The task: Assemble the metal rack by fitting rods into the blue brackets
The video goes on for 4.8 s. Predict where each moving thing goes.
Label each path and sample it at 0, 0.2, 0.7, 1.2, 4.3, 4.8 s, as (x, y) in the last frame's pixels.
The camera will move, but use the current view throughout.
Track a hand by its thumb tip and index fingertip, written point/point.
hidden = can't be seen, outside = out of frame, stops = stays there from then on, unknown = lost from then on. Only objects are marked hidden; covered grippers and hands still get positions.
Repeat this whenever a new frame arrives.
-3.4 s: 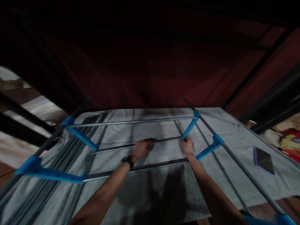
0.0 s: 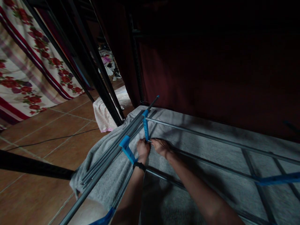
metal rack frame with blue brackets: (171, 181) (171, 181) (171, 181) (170, 182) (205, 206) (218, 217)
left hand: (147, 143)/(148, 141) (148, 143)/(148, 140) (148, 143)/(148, 141) (149, 143)/(149, 142) (152, 129)/(146, 120) (153, 121)/(152, 116)
right hand: (152, 144)/(149, 142) (152, 144)/(149, 142) (152, 144)/(150, 142) (153, 144)/(150, 143) outside outside

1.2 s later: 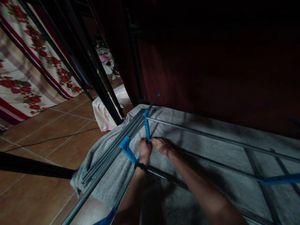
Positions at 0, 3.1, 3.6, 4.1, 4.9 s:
metal rack frame with blue brackets: (171, 180) (208, 208) (222, 220) (216, 217) (210, 213)
left hand: (149, 142)/(149, 140) (152, 128)/(145, 119) (152, 119)/(151, 115) (150, 126)/(145, 118) (196, 167)/(203, 164)
right hand: (153, 143)/(150, 142) outside outside outside outside/(243, 222)

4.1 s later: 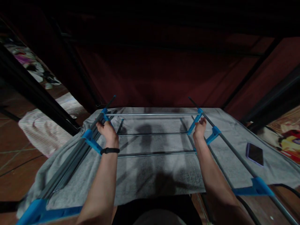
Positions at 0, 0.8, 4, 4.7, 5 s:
thin gray metal rod: hidden hidden (119, 109) (152, 127) (155, 141)
left hand: (107, 123)/(101, 118) (144, 136)/(148, 133) (103, 119)/(102, 119) (150, 129)/(147, 128) (149, 145)/(146, 145)
right hand: (198, 123)/(200, 119) (179, 166)/(178, 157) (177, 166)/(173, 159) (178, 163)/(176, 160) (180, 162)/(178, 159)

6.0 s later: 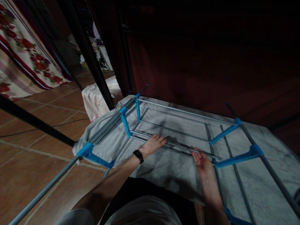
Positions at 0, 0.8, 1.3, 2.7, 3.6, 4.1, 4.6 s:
thin gray metal rod: (173, 144) (173, 142) (176, 138) (178, 130) (171, 126) stops
left hand: (161, 143)/(166, 141) (160, 142)/(167, 141) (165, 137)/(172, 136) (165, 128)/(172, 127) (210, 138)/(210, 139) (216, 143)/(215, 143) (217, 140)/(215, 140)
right hand: (200, 152)/(200, 151) (203, 151)/(204, 151) (210, 151)/(211, 150) (214, 143)/(214, 143) (210, 138)/(212, 141) (207, 141)/(208, 142) (219, 143)/(221, 140)

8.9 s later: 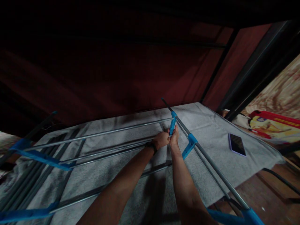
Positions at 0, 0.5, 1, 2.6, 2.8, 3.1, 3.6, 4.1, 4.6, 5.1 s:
thin gray metal rod: (122, 147) (121, 147) hidden hidden hidden (117, 148) (118, 148) (124, 148) (125, 150) (128, 149)
right hand: (177, 126)/(171, 130) (175, 127)/(172, 130) (176, 127)/(172, 130) (165, 149)/(165, 145) (165, 150)/(164, 146) (165, 150)/(164, 147) (165, 150)/(164, 147) (165, 151)/(164, 146) (145, 147)/(142, 142) (137, 149)/(138, 150)

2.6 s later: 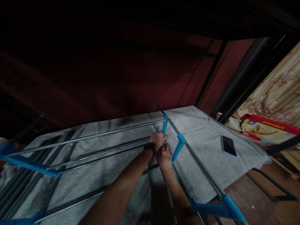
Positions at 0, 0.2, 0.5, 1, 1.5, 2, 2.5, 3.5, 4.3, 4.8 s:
metal rack frame with blue brackets: (112, 186) (112, 186) (112, 186) (112, 186) (112, 186) (112, 186) (115, 188) (115, 191) (111, 192) (109, 193)
thin gray metal rod: hidden hidden (114, 150) (114, 150) (121, 150) (122, 152) (124, 151) (126, 152) (124, 152) (126, 145)
right hand: (161, 151)/(161, 147) (161, 152)/(161, 148) (162, 152)/(160, 149) (161, 152)/(160, 150) (161, 153)/(160, 148) (141, 149)/(139, 144) (133, 151)/(134, 152) (133, 153)/(133, 152) (131, 154)/(134, 155) (130, 146)/(132, 145)

